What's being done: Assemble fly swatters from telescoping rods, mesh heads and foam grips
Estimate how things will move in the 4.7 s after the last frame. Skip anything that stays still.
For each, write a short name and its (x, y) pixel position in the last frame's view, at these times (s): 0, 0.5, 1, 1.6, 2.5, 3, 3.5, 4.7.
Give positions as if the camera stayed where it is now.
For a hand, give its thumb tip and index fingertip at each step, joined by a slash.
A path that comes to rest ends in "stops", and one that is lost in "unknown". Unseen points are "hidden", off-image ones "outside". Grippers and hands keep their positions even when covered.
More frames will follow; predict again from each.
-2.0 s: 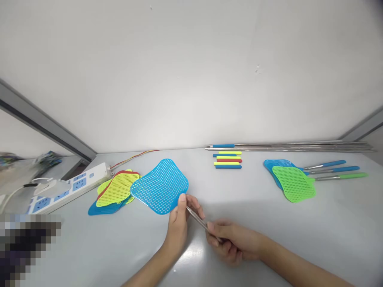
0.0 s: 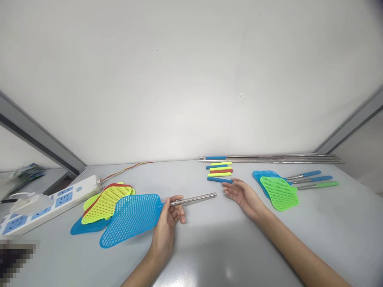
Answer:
blue mesh fly swatter with metal rod: (139, 214) (141, 207) (138, 224) (138, 224) (141, 227) (140, 224) (142, 224) (142, 221)
blue foam grip: (220, 180) (215, 185) (221, 189) (220, 185) (210, 198) (215, 199) stops
green fly swatter: (284, 193) (284, 193) (284, 193) (284, 193) (284, 193) (284, 193) (285, 192) (285, 174)
left hand: (172, 200)/(182, 198) (168, 200)/(177, 205) (172, 196)/(174, 204) (168, 195)/(171, 206) (179, 196)/(181, 209) (180, 198)/(191, 199) stops
right hand: (235, 182)/(233, 180) (231, 183)/(224, 183) (235, 181)/(231, 185) (235, 180)/(231, 184) (226, 191)/(219, 194) (254, 177)/(246, 177) (301, 188)/(299, 187) (303, 176)/(299, 179)

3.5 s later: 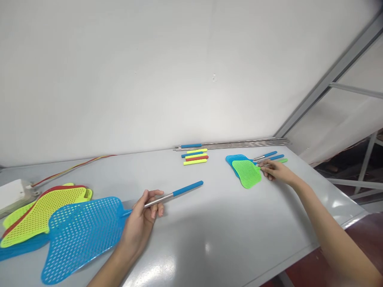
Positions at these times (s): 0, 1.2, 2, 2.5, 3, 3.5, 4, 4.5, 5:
blue mesh fly swatter with metal rod: (94, 232) (95, 228) (97, 226) (84, 220) (129, 144) (148, 149) (154, 151) (152, 154) (162, 150)
blue foam grip: (188, 188) (187, 188) (188, 188) (186, 209) (165, 216) (174, 209) (178, 207) (176, 210) (169, 219)
green fly swatter: (250, 172) (250, 157) (241, 165) stops
left hand: (150, 192)/(163, 192) (150, 191)/(163, 192) (148, 192)/(162, 194) (142, 192)/(158, 198) (147, 149)/(153, 160) (160, 154)/(162, 168) (167, 157)/(169, 170) (163, 159)/(170, 172) (168, 160)/(181, 172)
right hand: (262, 167)/(260, 167) (263, 157)/(261, 160) (247, 156)/(241, 154) (187, 206)/(191, 216) (168, 209)/(174, 227) (177, 197)/(179, 220) (179, 197)/(183, 217) (178, 200)/(182, 220) (168, 215)/(171, 230)

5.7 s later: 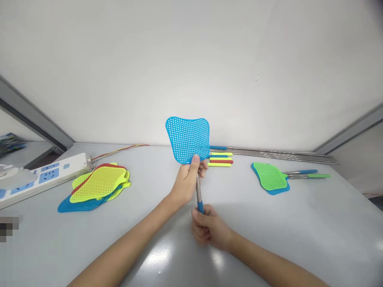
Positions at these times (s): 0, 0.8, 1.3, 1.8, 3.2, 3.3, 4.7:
blue mesh fly swatter with metal rod: (190, 145) (202, 150) (200, 151) (193, 151) (167, 138) (164, 136) (250, 162)
blue foam grip: (201, 211) (204, 219) (204, 218) (204, 216) (216, 193) (219, 189) (304, 153)
left hand: (199, 156)/(210, 168) (207, 166)/(219, 185) (203, 163)/(216, 184) (199, 160)/(212, 178) (186, 148)/(196, 149) (183, 146)/(193, 146) (219, 178)/(225, 186)
right hand: (194, 211)/(208, 227) (196, 222)/(209, 232) (196, 221)/(209, 231) (196, 217)/(207, 229) (212, 187)/(206, 190) (219, 181)/(211, 184) (281, 151)/(273, 155)

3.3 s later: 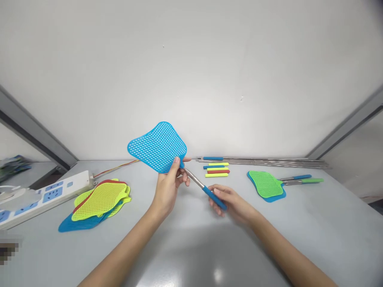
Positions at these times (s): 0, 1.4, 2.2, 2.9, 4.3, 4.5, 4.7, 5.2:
blue mesh fly swatter with metal rod: (163, 151) (245, 170) hidden hidden hidden (264, 181) stops
blue foam grip: (214, 198) (290, 160) hidden hidden hidden hidden (303, 176) (303, 176)
left hand: (181, 159)/(189, 159) (215, 188)/(222, 196) (209, 188)/(212, 195) (209, 189)/(212, 197) (208, 192)/(211, 202) (207, 192)/(210, 202) (207, 193)/(210, 203) (193, 202)/(196, 213)
right hand: (215, 190)/(208, 194) (271, 159)/(265, 163) unknown

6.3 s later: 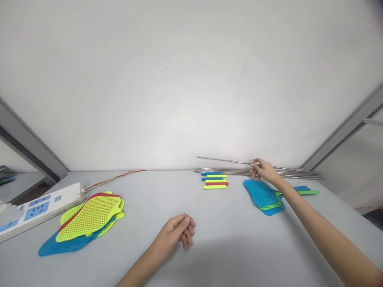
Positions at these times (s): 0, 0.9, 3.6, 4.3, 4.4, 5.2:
long telescoping metal rod: (263, 166) (269, 160) (243, 230) (243, 216) (242, 212) (235, 210)
left hand: (191, 217)/(195, 228) (193, 230)/(199, 228) (192, 232)/(186, 238) (187, 225)/(183, 228) (187, 223)/(181, 224) (185, 221)/(168, 231)

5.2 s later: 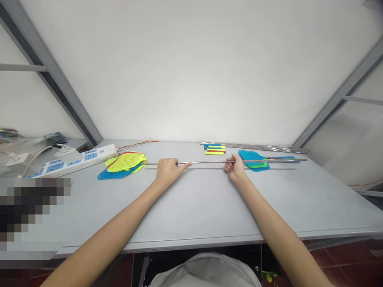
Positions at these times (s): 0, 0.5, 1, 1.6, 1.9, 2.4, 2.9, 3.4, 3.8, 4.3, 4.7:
long telescoping metal rod: (226, 162) (227, 164) (244, 166) (261, 171) (264, 170) (260, 168) (272, 171) (267, 166) stops
left hand: (189, 164)/(177, 172) (192, 166)/(181, 175) (197, 170)/(189, 177) (197, 176)/(196, 179) (197, 180)/(195, 185) (198, 178)/(195, 185) (193, 173)/(186, 176) (185, 168)/(180, 175) (185, 171)/(182, 175) (189, 176)/(184, 180) (190, 176)/(185, 180)
right hand: (230, 154)/(225, 155) (233, 154)/(229, 154) (210, 161)/(206, 168) (204, 170)/(206, 181) (202, 173)/(208, 183) (202, 172)/(206, 183) (204, 168)/(207, 178) (211, 164)/(212, 173) (211, 164)/(209, 175) (212, 165)/(210, 178) (212, 165)/(210, 179)

